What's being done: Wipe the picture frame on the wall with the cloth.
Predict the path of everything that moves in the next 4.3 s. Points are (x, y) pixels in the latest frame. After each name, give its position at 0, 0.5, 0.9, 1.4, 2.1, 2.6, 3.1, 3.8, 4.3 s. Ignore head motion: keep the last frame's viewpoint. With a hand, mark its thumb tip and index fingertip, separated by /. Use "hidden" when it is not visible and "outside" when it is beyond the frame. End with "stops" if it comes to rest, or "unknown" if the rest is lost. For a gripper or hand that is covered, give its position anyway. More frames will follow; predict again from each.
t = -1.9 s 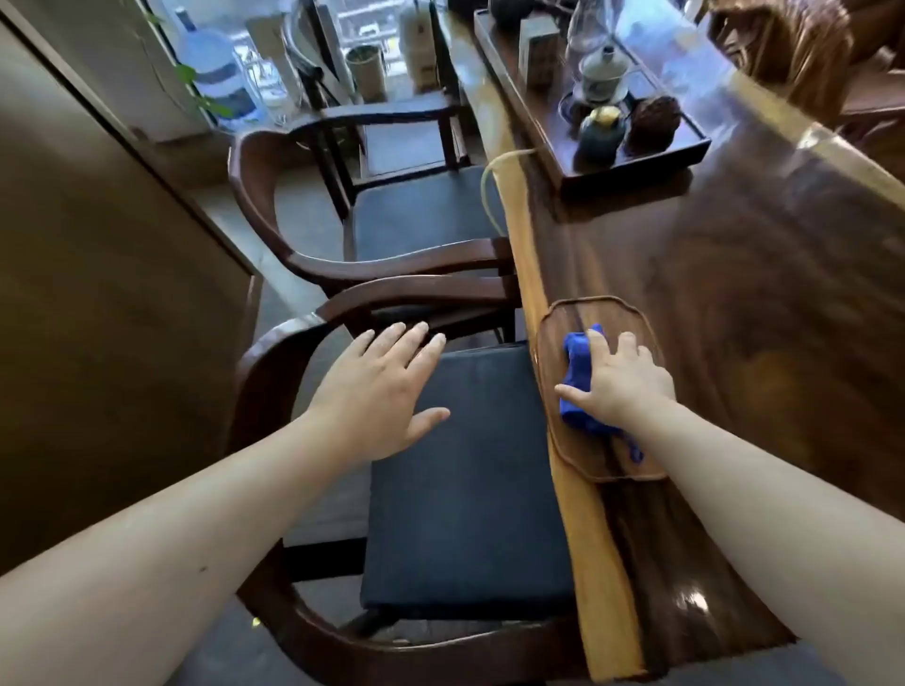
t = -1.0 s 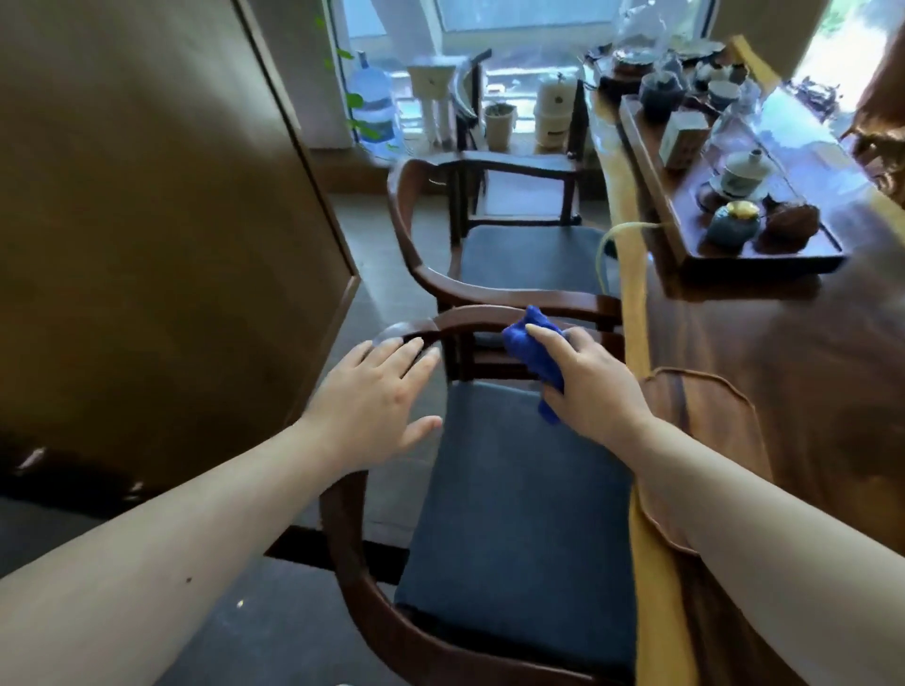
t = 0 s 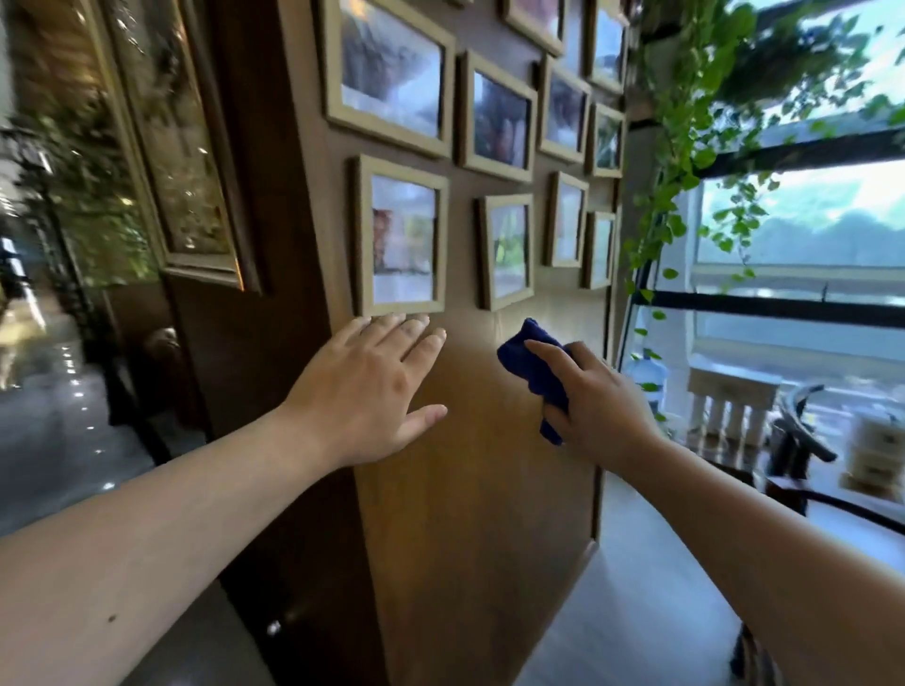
blue cloth: (534, 366) (452, 243) (398, 211) (420, 216) (435, 242) (434, 267) (422, 293) (430, 151) (364, 43)
left hand: (451, 404)/(437, 324) (407, 261)/(396, 201) (383, 237)/(378, 169) (389, 247)/(378, 168) (387, 250)/(372, 171) (390, 248)/(374, 170) (385, 251)/(375, 171) (385, 172)/(361, 111) (381, 126)/(331, 37)
right hand: (546, 402)/(532, 341) (458, 270)/(452, 220) (400, 241)/(400, 193) (419, 240)/(421, 203) (436, 263)/(433, 231) (435, 290)/(430, 257) (438, 310)/(417, 288) (431, 173)/(428, 130) (363, 70)/(362, 12)

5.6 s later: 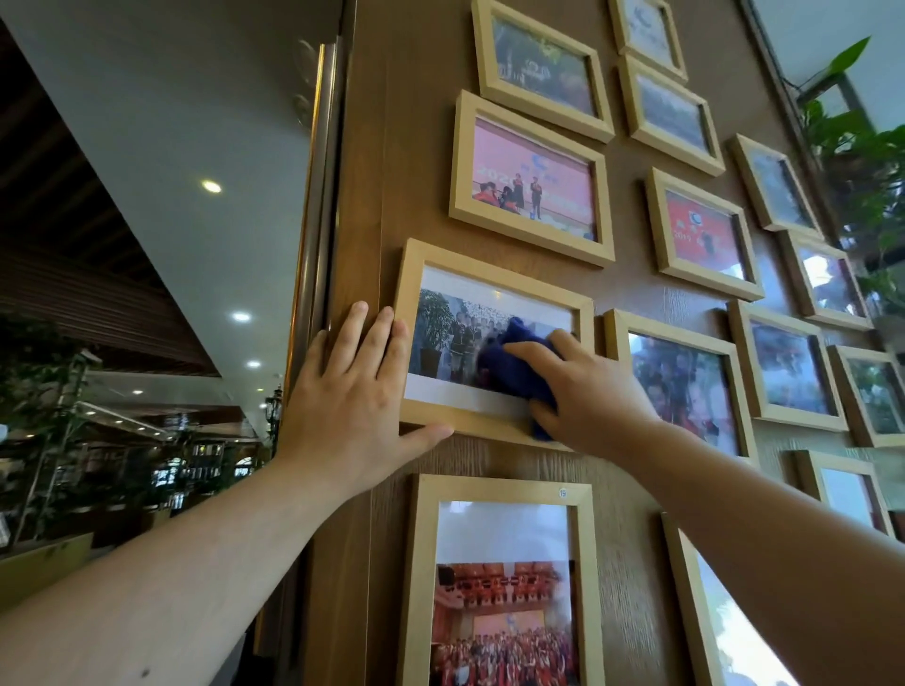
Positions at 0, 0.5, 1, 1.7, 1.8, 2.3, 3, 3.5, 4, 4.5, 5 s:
blue cloth: (515, 366) (528, 397) (577, 372) (695, 357) (697, 355) (671, 377) (669, 402) (662, 420) (718, 436) (774, 506) (720, 558)
left hand: (457, 419)/(399, 316) (457, 420)/(397, 318) (468, 419)/(419, 315) (669, 424)/(631, 330) (679, 424)/(644, 330) (663, 442)/(632, 339) (667, 451)/(631, 339) (672, 452)/(630, 341) (672, 454)/(628, 343) (739, 544)/(724, 449) (721, 583)/(715, 493)
right hand: (527, 402)/(512, 345) (545, 434)/(509, 381) (596, 408)/(571, 353) (705, 386)/(695, 334) (703, 383)/(695, 332) (682, 399)/(671, 352) (686, 429)/(663, 383) (680, 447)/(650, 398) (747, 465)/(719, 425) (785, 535)/(765, 478) (727, 598)/(710, 540)

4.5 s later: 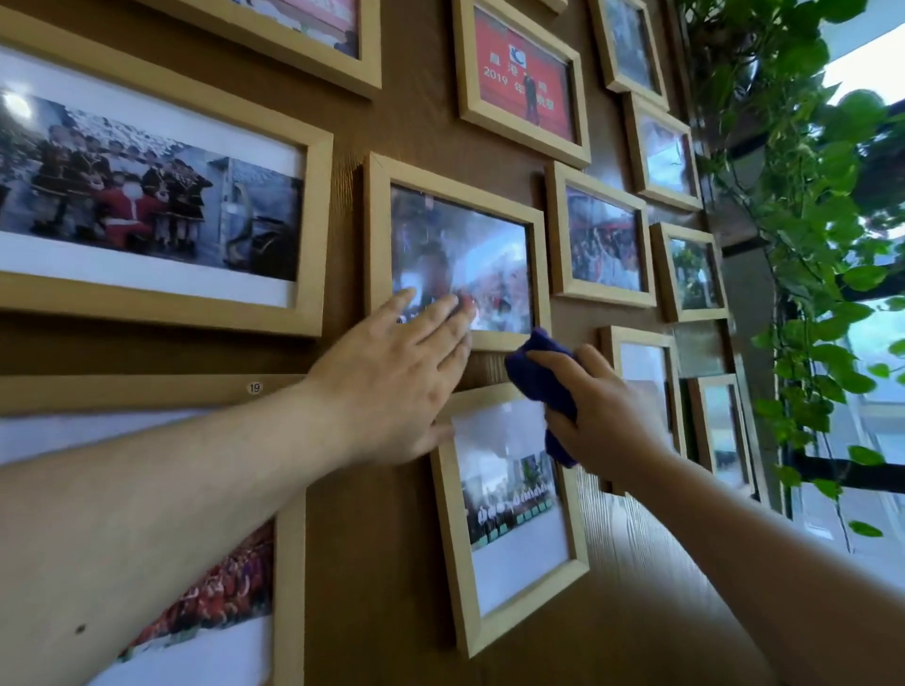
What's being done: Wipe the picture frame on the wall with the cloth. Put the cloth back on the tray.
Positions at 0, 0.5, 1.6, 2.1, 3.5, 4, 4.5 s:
blue cloth: (542, 379) (483, 439) (537, 475) (550, 484) (577, 565) (638, 571) hidden
left hand: (471, 422)/(474, 318) (469, 464)/(479, 371) (466, 474)/(474, 378) (464, 474)/(472, 382) (461, 475)/(468, 385) (544, 555)/(533, 443) outside
right hand: (549, 407)/(535, 350) (486, 477)/(474, 422) (540, 503)/(530, 445) (561, 513)/(545, 461) (595, 593)/(566, 544) (671, 612)/(624, 540) unknown

